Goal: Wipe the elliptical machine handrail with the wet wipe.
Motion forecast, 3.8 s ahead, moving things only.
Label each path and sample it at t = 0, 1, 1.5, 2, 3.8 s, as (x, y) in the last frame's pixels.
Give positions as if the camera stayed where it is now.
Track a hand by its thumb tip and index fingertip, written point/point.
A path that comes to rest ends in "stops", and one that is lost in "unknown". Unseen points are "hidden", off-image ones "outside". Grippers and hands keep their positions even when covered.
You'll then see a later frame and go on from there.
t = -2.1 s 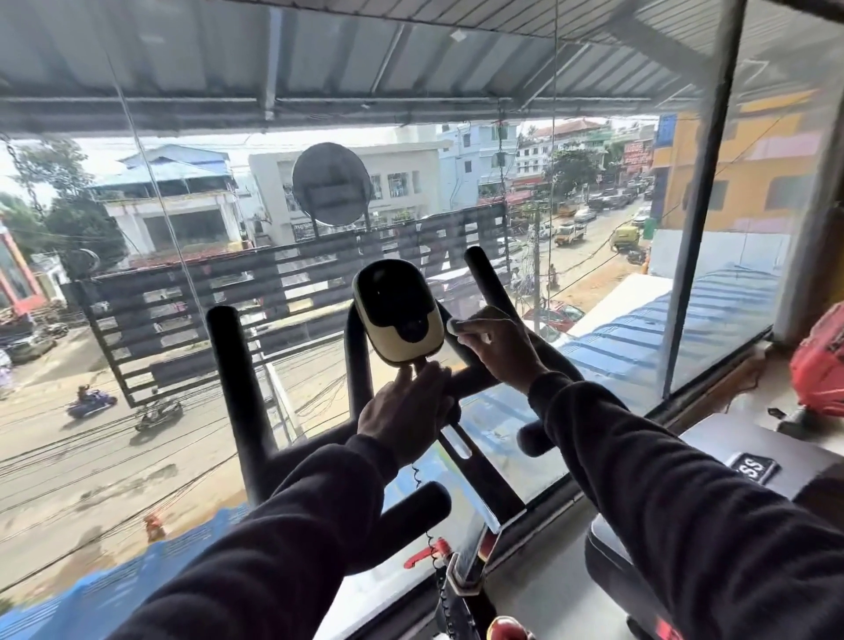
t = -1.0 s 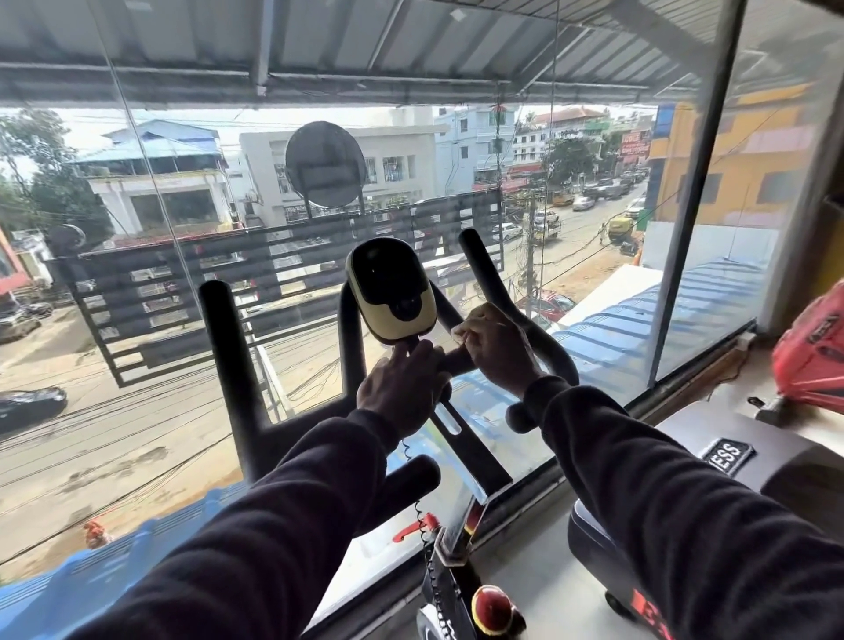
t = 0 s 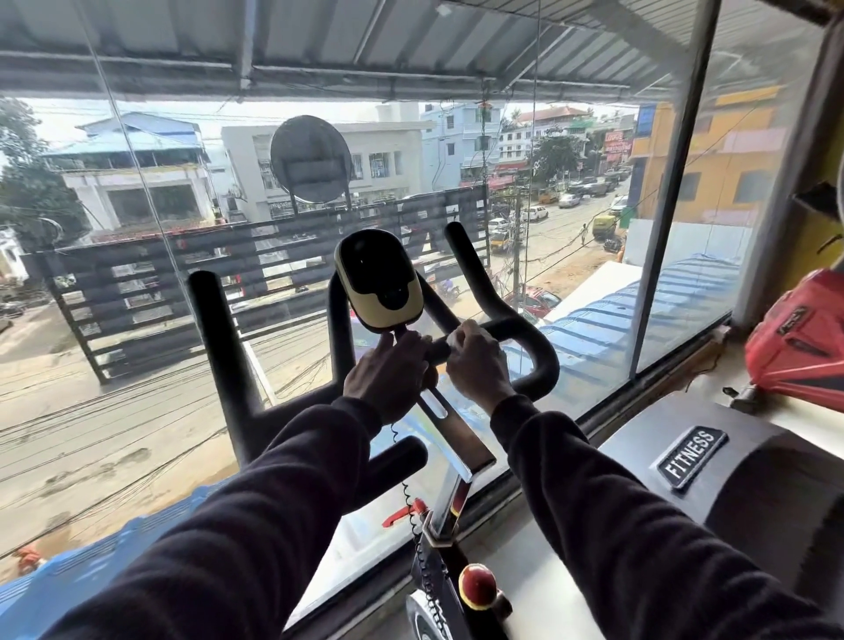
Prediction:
crumpled white wet wipe: (451, 339) (492, 310) (484, 319) (492, 328) (358, 381)
left hand: (429, 362)/(422, 354) (442, 350)/(448, 329) (460, 331)/(468, 310) (459, 333)/(463, 331) (306, 400)/(318, 393)
right hand: (454, 346)/(454, 344) (491, 325)/(476, 323) (497, 320)/(487, 317) (490, 335)/(497, 326) (362, 394)/(358, 381)

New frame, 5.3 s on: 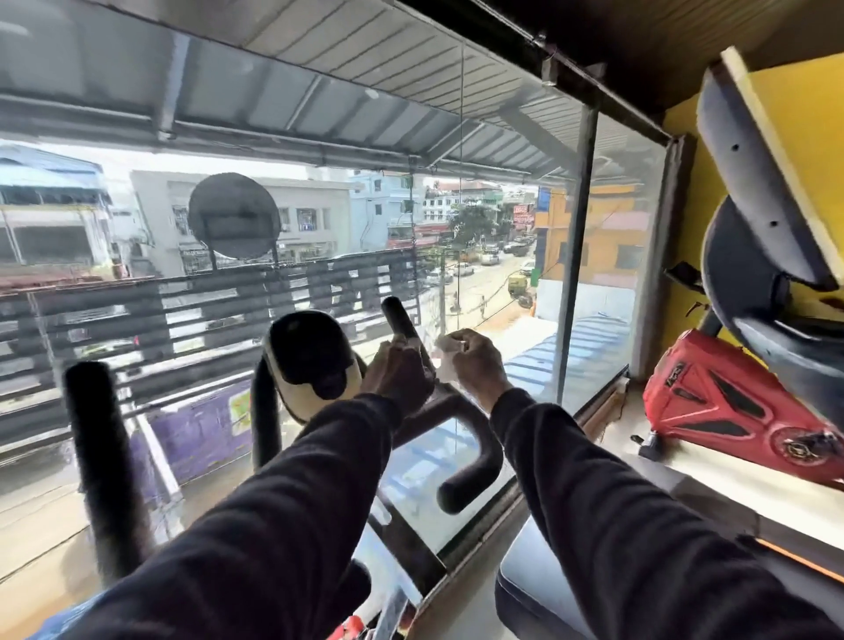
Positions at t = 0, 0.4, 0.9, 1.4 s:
crumpled white wet wipe: (444, 343) (427, 320) (398, 324) (383, 308)
left hand: (421, 370)/(416, 356) (438, 365)/(411, 366) (460, 402)/(419, 399) (460, 396)/(420, 396)
right hand: (445, 343)/(445, 342) (434, 327)/(425, 315) (409, 329)/(398, 321) (400, 324)/(380, 309)

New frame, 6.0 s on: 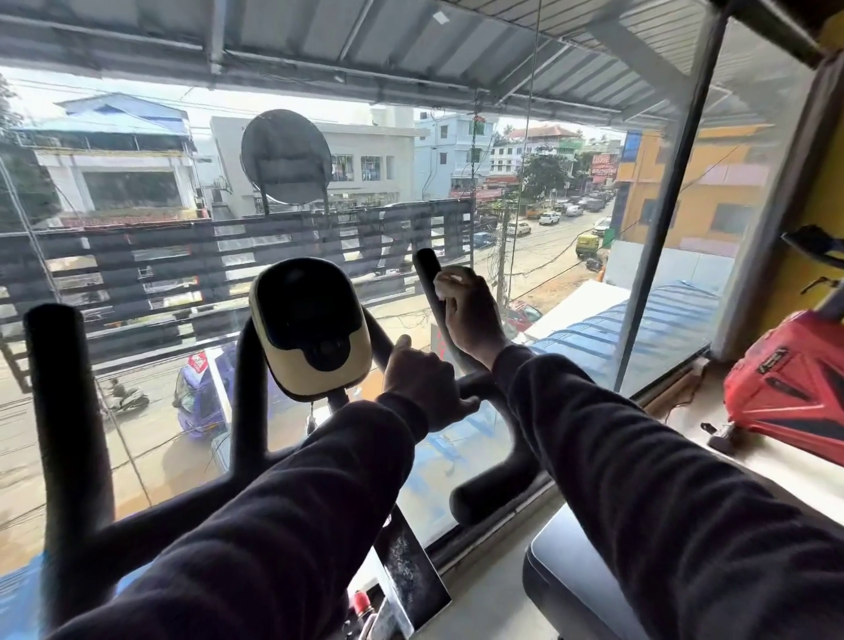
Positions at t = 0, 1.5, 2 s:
crumpled white wet wipe: (442, 281) hidden (488, 369)
right hand: (451, 292)/(440, 302) (494, 368)/(469, 369) (502, 390)/(485, 370)

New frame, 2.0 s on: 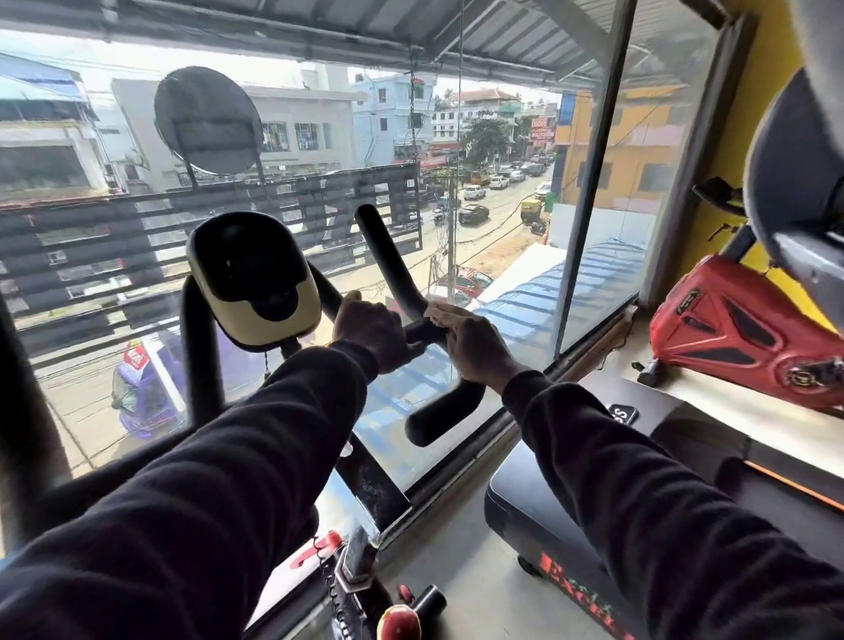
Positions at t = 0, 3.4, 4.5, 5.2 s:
crumpled white wet wipe: (435, 314) (456, 386) hidden hidden
left hand: (429, 339)/(384, 337) (448, 390)/(386, 351) (444, 336)/(397, 341) (438, 333)/(406, 331)
right hand: (449, 331)/(432, 315) (457, 387)/(476, 369) (464, 361)/(451, 340) (450, 326)/(441, 332)

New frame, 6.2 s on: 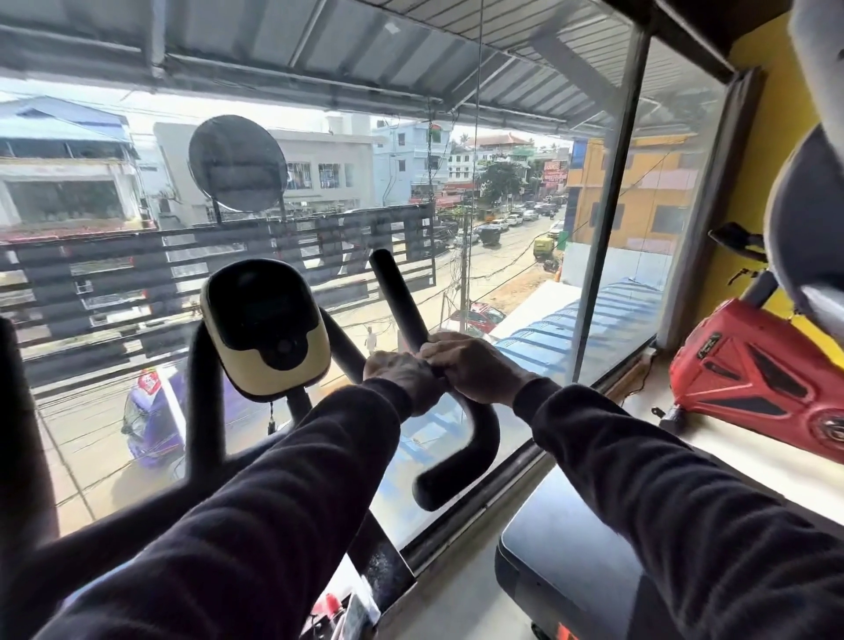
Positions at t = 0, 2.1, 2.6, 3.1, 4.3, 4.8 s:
crumpled white wet wipe: hidden hidden (457, 363) hidden outside hidden
right hand: (437, 361)/(423, 364) (422, 333)/(412, 314) (465, 390)/(452, 372) (457, 449)/(444, 449) outside unknown

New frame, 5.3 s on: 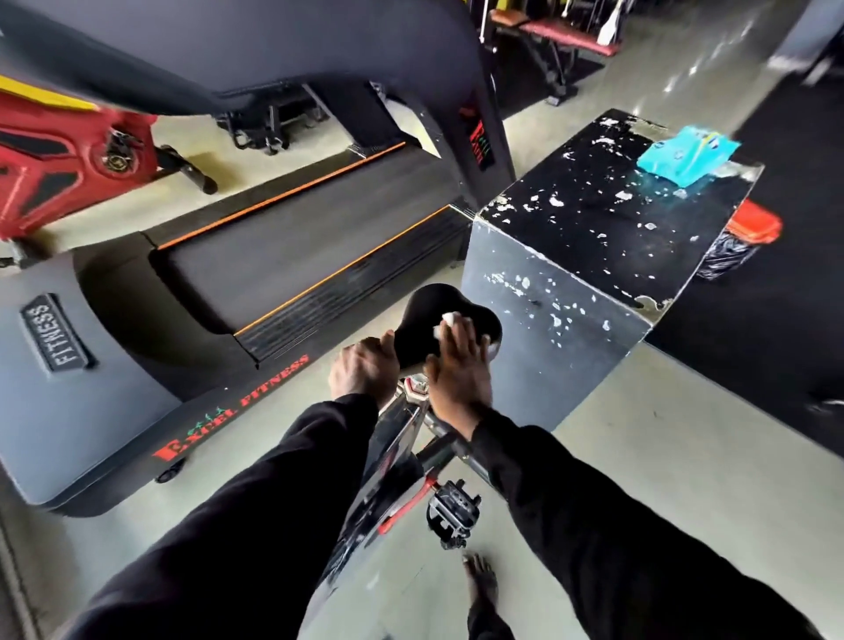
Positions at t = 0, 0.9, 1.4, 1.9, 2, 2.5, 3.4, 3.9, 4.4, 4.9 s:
crumpled white wet wipe: (448, 322) (449, 295) (381, 328) (423, 307) (450, 279) (406, 293) (458, 291) (485, 307) (424, 356) (395, 374)
left hand: (388, 329)/(379, 353) (377, 328)/(375, 366) (375, 325)/(372, 356) (415, 313)/(400, 336) (417, 311)/(399, 337) (411, 310)/(393, 341) (417, 307)/(390, 342) (419, 308)/(393, 340) (398, 326)/(389, 343) (375, 343)/(379, 371)
right hand: (430, 358)/(441, 328) (420, 325)/(430, 309) (395, 351)/(379, 330) (440, 330)/(426, 311) (436, 311)/(440, 289) (410, 310)/(396, 293) (464, 298)/(456, 291) (495, 310)/(487, 300) (427, 372)/(424, 356) (399, 391)/(402, 378)

